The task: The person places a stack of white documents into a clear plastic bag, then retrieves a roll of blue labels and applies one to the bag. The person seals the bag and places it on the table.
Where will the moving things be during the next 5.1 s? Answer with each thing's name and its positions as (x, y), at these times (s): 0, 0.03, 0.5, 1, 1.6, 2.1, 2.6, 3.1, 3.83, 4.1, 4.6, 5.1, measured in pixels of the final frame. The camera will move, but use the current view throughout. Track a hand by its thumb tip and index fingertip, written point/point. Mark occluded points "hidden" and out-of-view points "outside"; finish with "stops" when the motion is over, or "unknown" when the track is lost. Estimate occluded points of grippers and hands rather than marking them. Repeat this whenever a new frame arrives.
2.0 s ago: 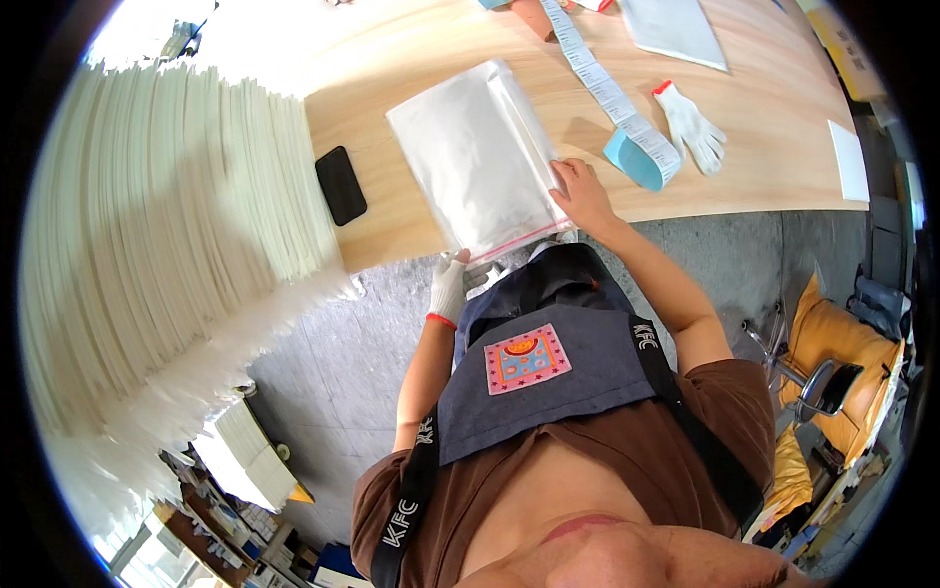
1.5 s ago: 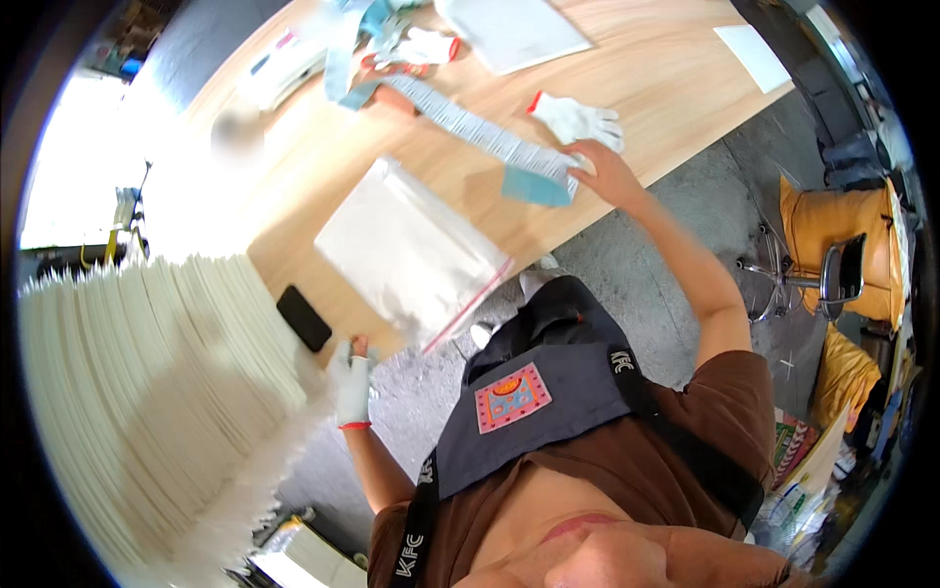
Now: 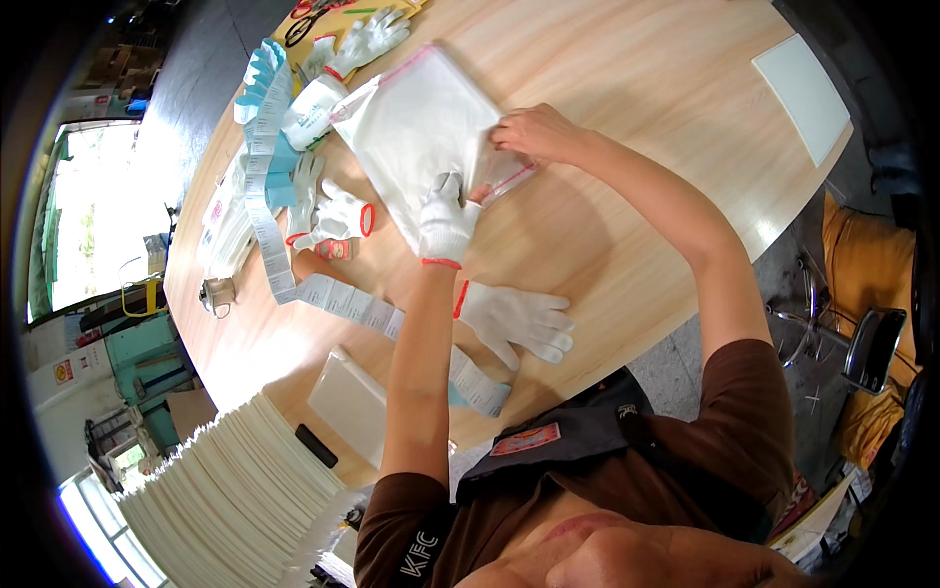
left hand: (475, 186)/(462, 188) (475, 186)/(462, 188) (465, 181)/(459, 182) (458, 178)/(456, 183) (455, 178)/(453, 189) (460, 181)/(455, 186) stops
right hand: (503, 148)/(501, 143) (496, 148)/(494, 143) (471, 159)/(488, 144) (479, 149)/(499, 127) (501, 161)/(495, 142) (486, 140)/(485, 138) (520, 164)/(508, 156) (515, 151)/(510, 130) (500, 153)/(502, 149) (487, 148)/(488, 144) (497, 149)/(489, 133) (501, 147)/(502, 146)

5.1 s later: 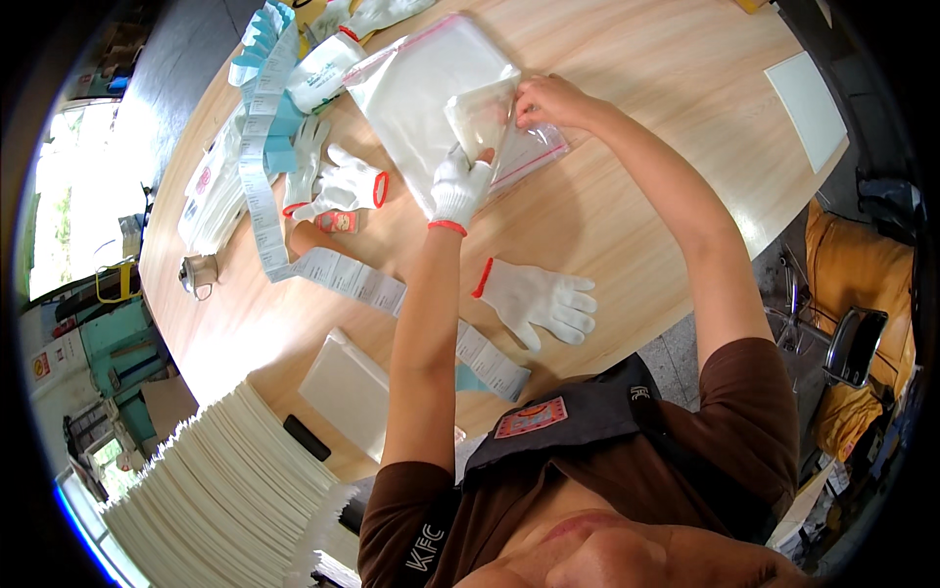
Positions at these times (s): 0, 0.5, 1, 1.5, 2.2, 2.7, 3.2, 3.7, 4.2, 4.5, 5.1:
stack of clear plastic bags: (433, 104) (432, 107) (425, 109) (328, 95) (499, 132) (480, 454) stops
thin batch of clear plastic bags: (530, 150) (530, 150) (511, 146) (518, 50) (719, 81) (539, 418) (500, 382) (495, 387) (498, 393) (496, 389) (496, 400)
left hand: (489, 154)/(480, 147) (488, 154)/(478, 146) (470, 139)/(464, 149) (327, 115)/(336, 111) (547, 199)/(539, 167) (430, 348)/(458, 309) (459, 349)/(459, 328) (458, 366)/(449, 356) (456, 358)/(445, 356) (450, 354)/(450, 341) (453, 355)/(449, 330)
right hand: (526, 124)/(525, 123) (544, 110)/(562, 112) (524, 119)/(524, 117) (619, 38)/(613, 38) (765, 105)/(756, 102) (639, 331)/(629, 319) (589, 359)/(599, 336) (546, 388)/(535, 380) (514, 419)/(495, 410) (501, 411)/(487, 401) (526, 409)/(508, 403)

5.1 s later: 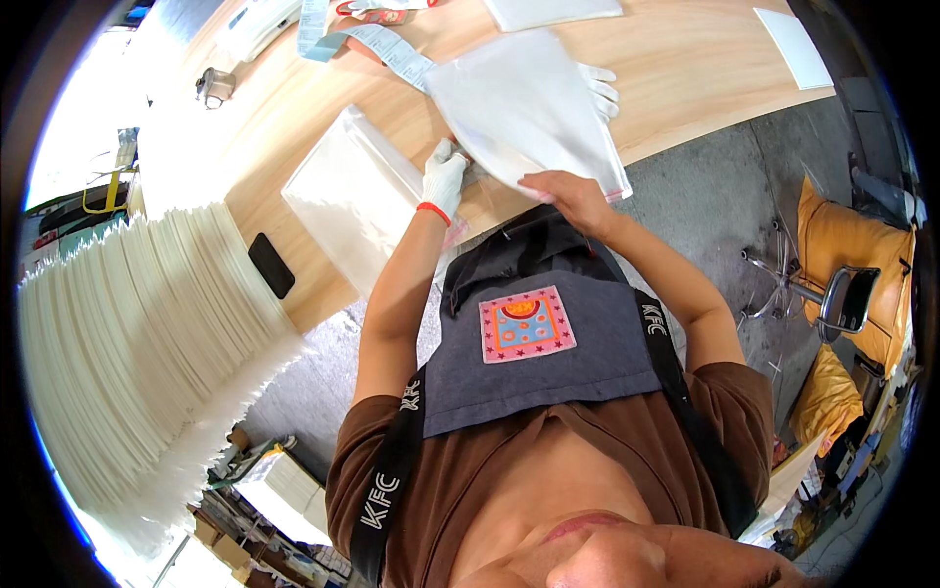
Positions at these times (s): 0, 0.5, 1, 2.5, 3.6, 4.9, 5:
thin batch of clear plastic bags: (529, 118) (517, 133) (518, 133) (447, 106) (377, 196) (369, 188) (368, 186)
left hand: (466, 155)/(464, 135) (466, 146)/(463, 141) (466, 150)/(463, 145) (364, 147)/(349, 132) (329, 229)/(322, 222) (396, 268)/(395, 255) (395, 265)/(391, 254)
right hand: (546, 193)/(528, 180) (566, 151)/(577, 121) (590, 137)/(603, 113) (580, 148)/(576, 144) (448, 212)/(453, 205) (426, 229)/(415, 222) (423, 232)/(414, 221)

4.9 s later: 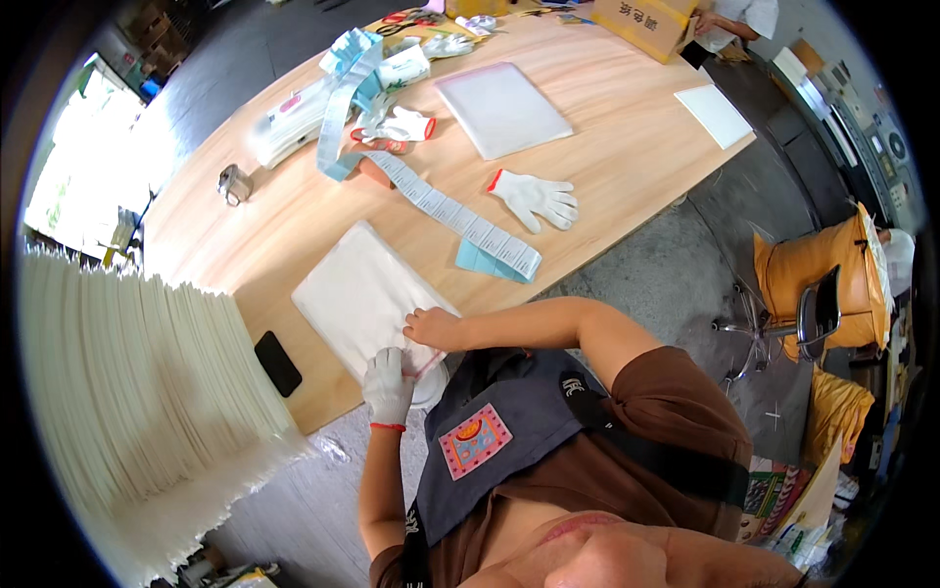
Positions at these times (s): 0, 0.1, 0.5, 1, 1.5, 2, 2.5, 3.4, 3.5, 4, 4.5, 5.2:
thin batch of clear plastic bags: (373, 301) (372, 300) (381, 311) (375, 310) (380, 319) (407, 337) (418, 326) (413, 302) (415, 302) (407, 279) stops
long strip of labels on blue backing: (433, 201) (433, 201) (433, 201) (433, 201) (433, 201) (433, 201) (433, 201) (433, 201) (433, 201) (434, 202) (375, 176) (360, 217)
left hand: (402, 371)/(401, 358) (400, 369)/(398, 357) (367, 403)/(363, 399) (380, 390)/(389, 390) (387, 402)/(389, 399) (417, 428)/(419, 417) (413, 407)/(421, 405) (406, 384)/(410, 388) (403, 389)/(406, 391) (367, 400)/(363, 401) (402, 266)/(386, 244) (363, 282)/(368, 273)
right hand: (426, 338)/(417, 331) (424, 340)/(416, 329) (442, 316)/(438, 287) (435, 323)/(430, 298) (479, 322)/(490, 345) (487, 352)/(481, 354) (497, 363)/(490, 365) (490, 342)/(489, 345) (494, 341)/(491, 343) (534, 261)/(545, 253) (371, 219)/(377, 222) (386, 281)/(382, 274)

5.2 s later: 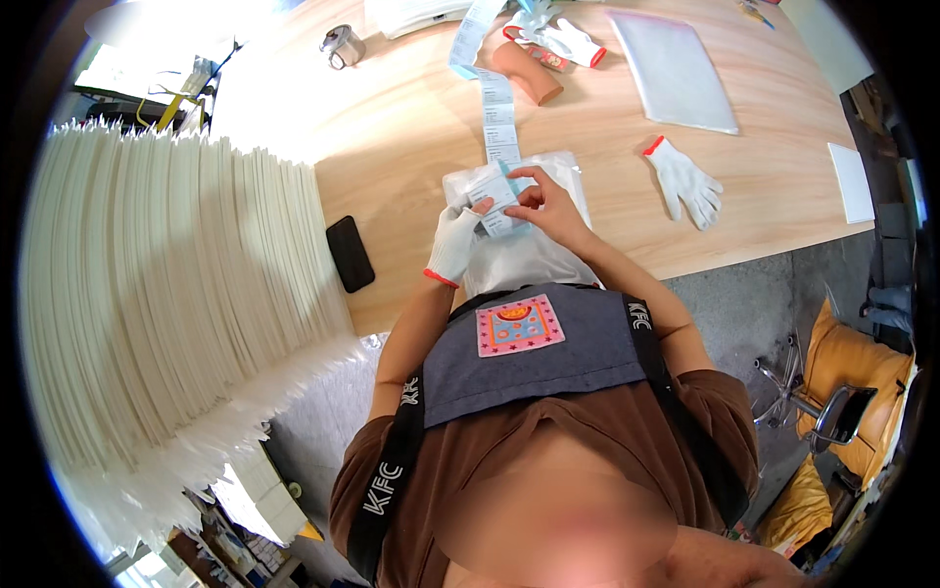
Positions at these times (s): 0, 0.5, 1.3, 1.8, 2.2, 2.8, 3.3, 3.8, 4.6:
long strip of labels on blue backing: (499, 125) (462, 144) (465, 145) (463, 142) (463, 142) (460, 134) (447, 113) (426, 143) (422, 160)
small white printed label: hidden hidden (579, 109) (552, 187) (548, 187) (547, 184) hidden hidden hidden
left hand: (483, 199)/(489, 189) (484, 226)/(490, 216) (493, 229)/(489, 210) (493, 229)/(492, 213) (494, 228)/(492, 213) (489, 231)/(487, 214) (383, 177)/(391, 163) (484, 219)/(489, 210) (481, 215)/(489, 210)
right hand: (511, 209)/(508, 198) (521, 244)/(521, 239) (573, 158)/(588, 121) (558, 175)/(562, 177) (556, 180)/(561, 174) (556, 180)/(571, 154) (540, 207)/(535, 204) (521, 262)/(514, 257) (511, 234)/(508, 227)

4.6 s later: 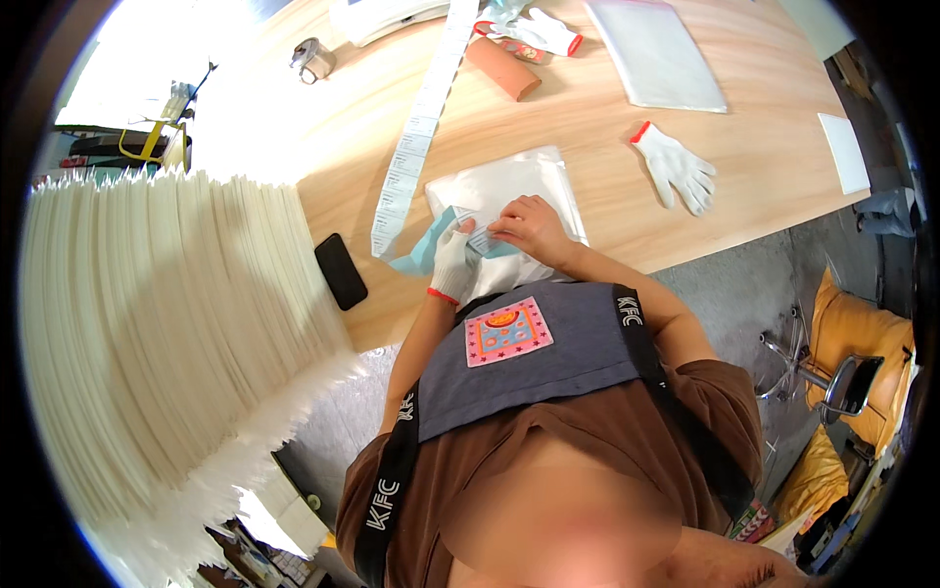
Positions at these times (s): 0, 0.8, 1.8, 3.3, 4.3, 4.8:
small white printed label: (482, 240) (536, 181) (532, 179) hidden hidden hidden
small white printed label: hidden hidden hidden (492, 224) (532, 178) (531, 176)
right hand: (500, 237)/(496, 230) (540, 171)/(546, 167) (547, 162)/(550, 160) (502, 224)/(496, 209) (541, 169)/(546, 166) (536, 181)/(538, 164)

